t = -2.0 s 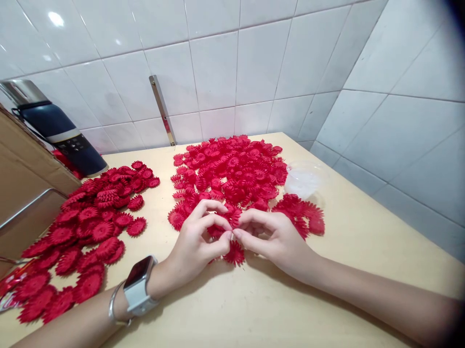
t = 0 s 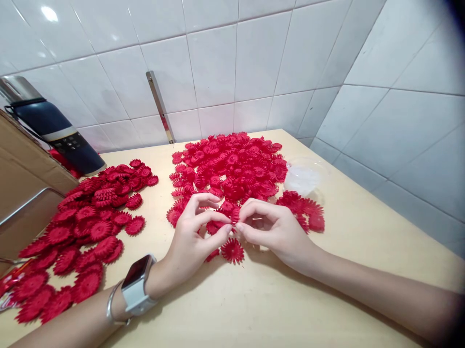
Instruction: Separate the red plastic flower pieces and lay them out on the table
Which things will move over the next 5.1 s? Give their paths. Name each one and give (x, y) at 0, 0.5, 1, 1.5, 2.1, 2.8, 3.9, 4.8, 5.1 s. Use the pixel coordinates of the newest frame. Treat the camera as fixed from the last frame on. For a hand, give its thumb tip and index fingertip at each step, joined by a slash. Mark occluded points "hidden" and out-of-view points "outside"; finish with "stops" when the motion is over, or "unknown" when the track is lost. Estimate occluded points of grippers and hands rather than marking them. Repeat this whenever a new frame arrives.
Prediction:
red spiky plastic flower piece: (233, 223) (228, 220) (232, 223) (232, 221) (232, 220) (229, 216) (233, 211) (234, 217) (232, 215)
left hand: (227, 225)/(232, 228) (228, 223)/(234, 218) (227, 225)/(223, 230) (227, 225)/(228, 227) (225, 223)/(224, 227) (225, 221)/(220, 225) (227, 224)/(234, 227) stops
right hand: (237, 227)/(242, 231) (238, 227)/(238, 230) (235, 230)/(235, 228) (237, 225)/(233, 224) (236, 227)/(240, 229) (236, 223)/(239, 228) (233, 226)/(242, 229) (233, 228)/(242, 231) (233, 229)/(236, 229)

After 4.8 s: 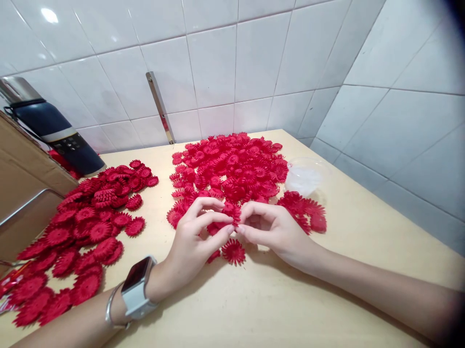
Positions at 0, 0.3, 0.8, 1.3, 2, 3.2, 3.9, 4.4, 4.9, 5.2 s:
right hand: (235, 229)/(243, 232) (234, 230)/(237, 230) (235, 225)/(245, 230) (236, 220)/(241, 227) (237, 224)/(236, 224) (233, 233)/(241, 231) (233, 231)/(246, 250) (233, 236)/(249, 251) (233, 235)/(247, 250) (234, 232)/(246, 249)

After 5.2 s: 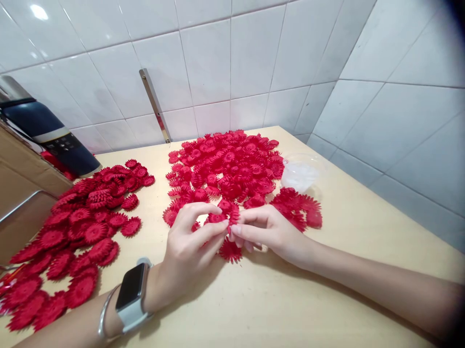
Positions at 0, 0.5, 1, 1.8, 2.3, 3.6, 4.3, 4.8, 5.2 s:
left hand: (222, 230)/(231, 231) (222, 229)/(231, 230) (227, 231)/(235, 229) (225, 229)/(233, 231) (224, 226)/(227, 234) (226, 226)/(232, 232) (229, 228)/(231, 240) stops
right hand: (229, 230)/(241, 247) (230, 232)/(241, 247) (231, 227)/(245, 240) (234, 222)/(236, 225) (235, 226)/(243, 226) (232, 226)/(238, 230) (235, 231)/(238, 235) stops

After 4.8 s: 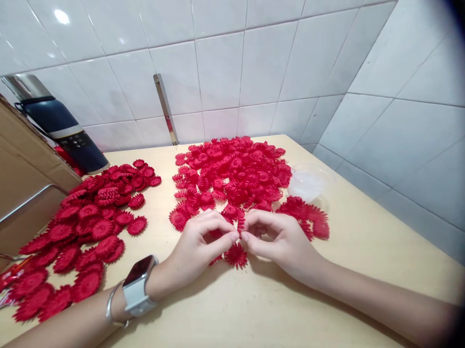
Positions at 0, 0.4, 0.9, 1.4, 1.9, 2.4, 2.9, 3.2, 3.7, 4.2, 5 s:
left hand: (237, 235)/(240, 245) (237, 234)/(240, 243) (237, 236)/(239, 247) (237, 236)/(239, 248) (237, 235)/(240, 248) (238, 237)/(240, 248) (234, 236)/(238, 247) (234, 234)/(236, 245) (233, 231)/(237, 233) stops

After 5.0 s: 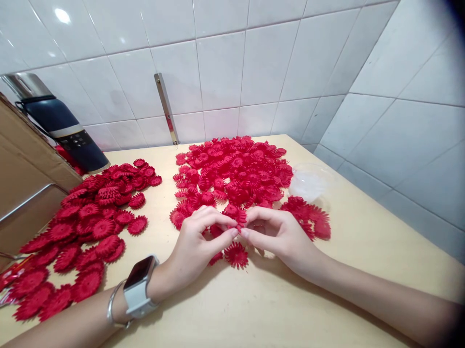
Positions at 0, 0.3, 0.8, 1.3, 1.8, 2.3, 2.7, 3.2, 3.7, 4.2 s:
left hand: (234, 230)/(238, 230) (240, 233)/(241, 234) (233, 227)/(237, 231) (233, 227)/(238, 232) (233, 228)/(239, 230) (236, 232)/(238, 216) (231, 226)/(236, 223) (233, 228)/(237, 226) (231, 225)/(236, 216) (229, 220)/(232, 214)
right hand: (239, 232)/(246, 235) (241, 236)/(244, 236) (243, 225)/(249, 218) (245, 223)/(248, 222) (245, 223)/(249, 216) (244, 223)/(244, 222) (245, 226)/(239, 222) (246, 223)/(239, 220) (243, 224)/(238, 216) (240, 228)/(263, 251)

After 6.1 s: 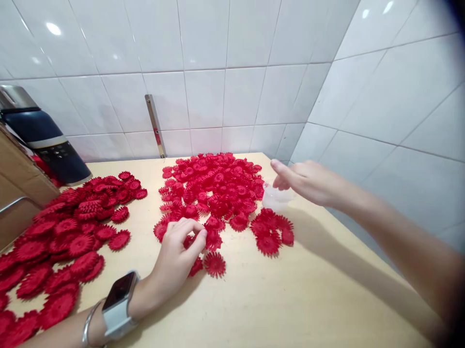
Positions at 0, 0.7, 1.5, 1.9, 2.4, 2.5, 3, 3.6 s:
red spiky plastic flower piece: (213, 241) (213, 241) (212, 241) (223, 228) (225, 225) (227, 224) (218, 246) (223, 238)
left hand: (204, 232)/(203, 246) (207, 233)/(209, 244) (210, 235)/(214, 244) (209, 233)/(213, 241) (212, 232)/(215, 241) (213, 233)/(215, 241) (213, 237)/(214, 249) (214, 238)/(216, 253)
right hand: (269, 166)/(276, 194) (218, 233)/(205, 244) (211, 253)/(212, 234) (218, 232)/(218, 232) (221, 225)/(215, 228) (221, 226)/(217, 226) (215, 239)/(222, 257) (220, 235)/(226, 260)

